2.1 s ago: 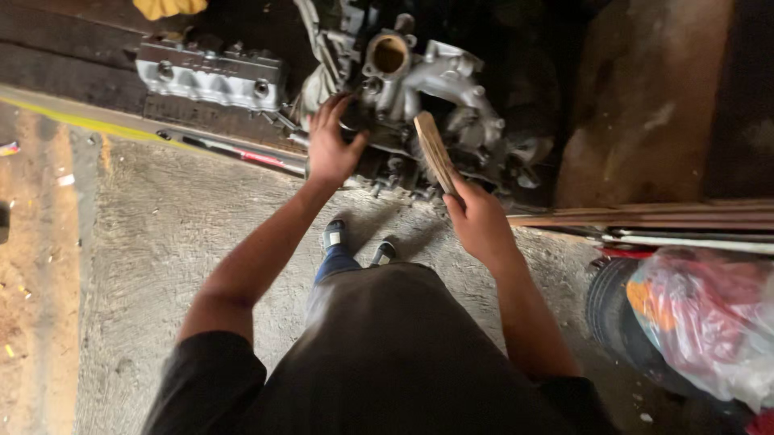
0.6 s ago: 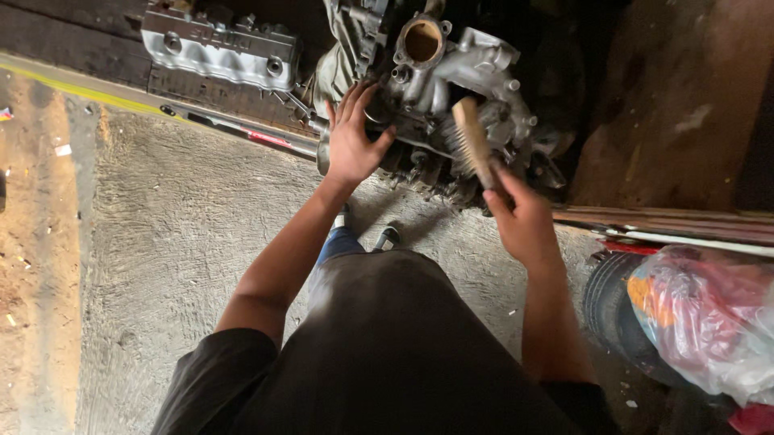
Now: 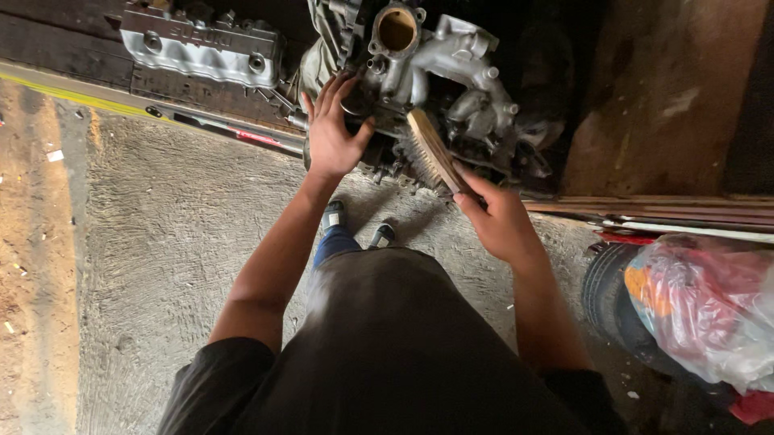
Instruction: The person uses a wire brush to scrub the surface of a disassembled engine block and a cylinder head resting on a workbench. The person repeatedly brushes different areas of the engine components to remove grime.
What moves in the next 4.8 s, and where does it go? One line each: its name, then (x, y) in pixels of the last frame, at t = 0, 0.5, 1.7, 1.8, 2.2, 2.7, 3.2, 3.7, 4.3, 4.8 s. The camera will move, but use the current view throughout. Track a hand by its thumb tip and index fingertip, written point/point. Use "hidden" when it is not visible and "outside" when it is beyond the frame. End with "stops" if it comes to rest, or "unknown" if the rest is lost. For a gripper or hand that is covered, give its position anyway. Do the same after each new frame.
wooden-handled wire brush: (437, 155) (415, 132) (493, 134) (483, 133) (478, 153) (448, 133) (485, 151) (428, 128) (435, 125) (483, 137)
left hand: (375, 115)/(350, 75) (367, 119)/(352, 76) (371, 125)/(357, 85) (371, 125)/(358, 86) (369, 125)/(352, 83) (368, 124)/(348, 78) (366, 121)/(338, 70) (359, 122)/(336, 70) (357, 120)/(337, 71) (357, 117)/(338, 71)
right hand: (458, 197)/(460, 164) (457, 161)/(443, 136) (513, 176)/(520, 146) (505, 174)/(513, 145) (497, 187)/(502, 163) (472, 175)/(470, 151) (500, 199)/(506, 180) (443, 175)/(446, 151) (445, 175)/(454, 150) (485, 188)/(499, 170)

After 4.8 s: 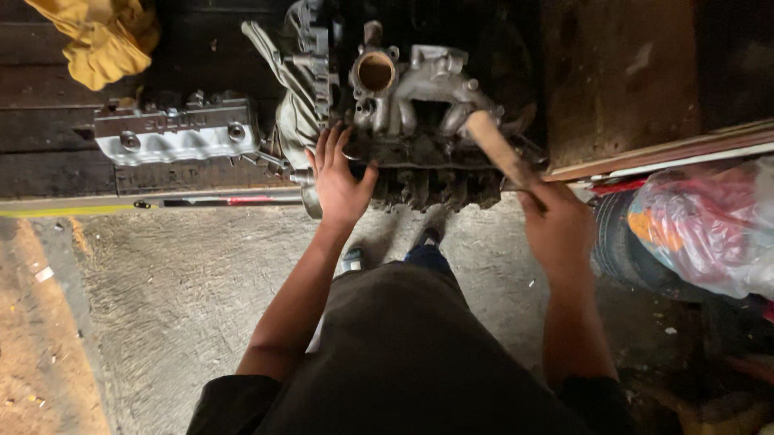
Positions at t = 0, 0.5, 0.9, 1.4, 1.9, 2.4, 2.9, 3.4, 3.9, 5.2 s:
wooden-handled wire brush: (499, 150) (455, 160) (505, 147) (483, 166) (491, 160) (512, 156) (539, 156) (518, 158) (509, 159) (530, 158)
right hand: (515, 194)/(523, 175) (476, 198)/(479, 173) (519, 191)/(532, 172) (514, 197)/(516, 185) (523, 184)/(527, 165) (550, 184)/(551, 164) (576, 181)/(581, 157) (547, 182)/(551, 164) (538, 185)/(543, 169) (558, 182)/(557, 165)

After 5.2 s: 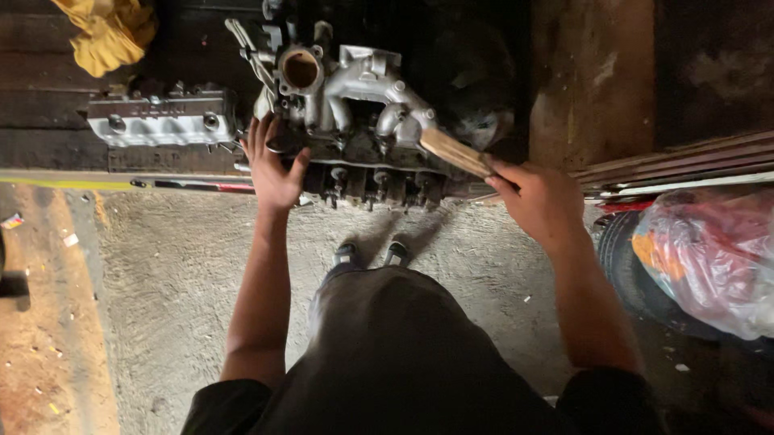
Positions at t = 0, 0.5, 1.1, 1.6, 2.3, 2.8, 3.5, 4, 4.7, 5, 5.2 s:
wooden-handled wire brush: (460, 155) (468, 159) (473, 163) (440, 172) (451, 169) (419, 171) (438, 169) (444, 165) (452, 164) (428, 172) (478, 152)
right hand: (487, 180)/(490, 163) (497, 184)/(499, 163) (498, 190)/(504, 172) (473, 193)/(467, 175) (485, 191)/(487, 176) (453, 188)/(453, 173) (472, 189)/(473, 174) (475, 189)/(476, 175) (484, 192)/(488, 177) (458, 193)/(461, 185) (501, 180)/(505, 177)

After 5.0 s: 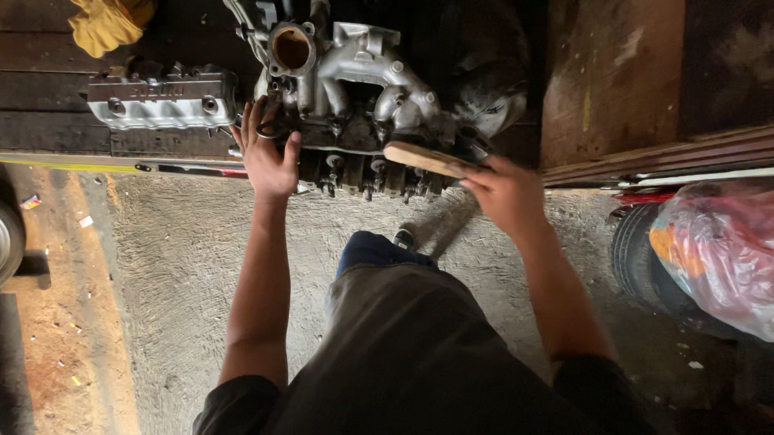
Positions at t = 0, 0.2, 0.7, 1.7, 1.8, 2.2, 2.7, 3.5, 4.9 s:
wooden-handled wire brush: (428, 161) (481, 139) (426, 158) (429, 141) (440, 140) (438, 143) (469, 140) (442, 136) (483, 142)
right hand: (460, 183)/(464, 175) (505, 169)/(509, 165) (459, 184)/(460, 172) (461, 159)/(459, 141) (476, 164)/(473, 145) (479, 169)/(475, 150) (501, 164)/(498, 144) (485, 162)/(486, 145) (517, 179)/(524, 171)

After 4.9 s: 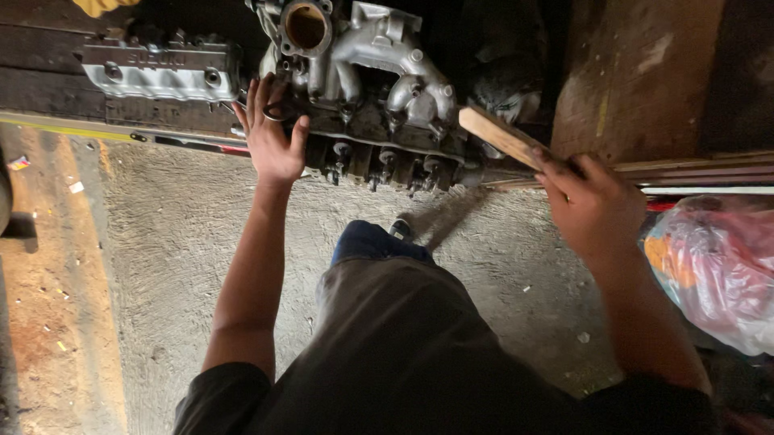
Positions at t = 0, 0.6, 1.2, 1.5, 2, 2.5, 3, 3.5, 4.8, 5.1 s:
wooden-handled wire brush: (502, 138) (473, 149) (472, 145) (497, 139) (483, 140) (528, 110) (502, 105) (503, 107) (464, 160) (461, 154)
right hand: (534, 180)/(542, 172) (515, 173)/(521, 164) (509, 176)/(507, 153) (530, 178)/(532, 155) (521, 168)/(523, 154) (539, 147)/(550, 137) (521, 132)/(533, 118) (516, 144)/(525, 133) (501, 180)/(499, 172) (502, 186)/(505, 168)

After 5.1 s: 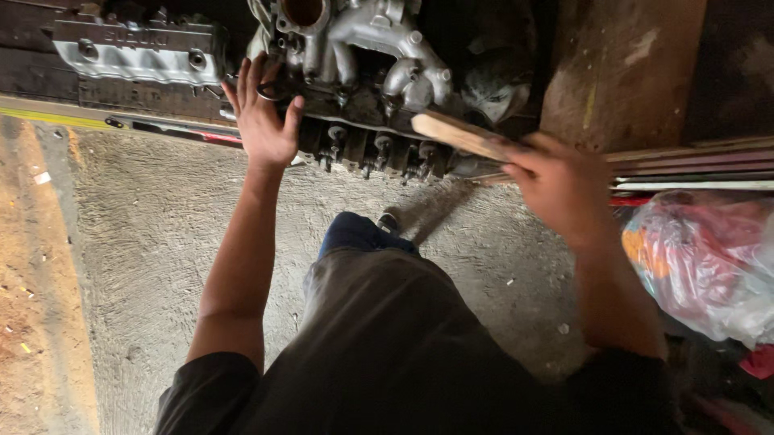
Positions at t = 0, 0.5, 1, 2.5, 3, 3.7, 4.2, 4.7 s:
wooden-handled wire brush: (462, 137) (477, 122) (433, 123) (461, 123) (483, 122) (435, 123) (456, 119) (478, 120)
right hand: (503, 169)/(505, 151) (511, 156)/(511, 136) (475, 144)/(465, 130) (496, 149)/(489, 129) (515, 150)/(508, 130) (478, 148)/(469, 130) (502, 153)/(495, 130) (515, 165)/(514, 143)

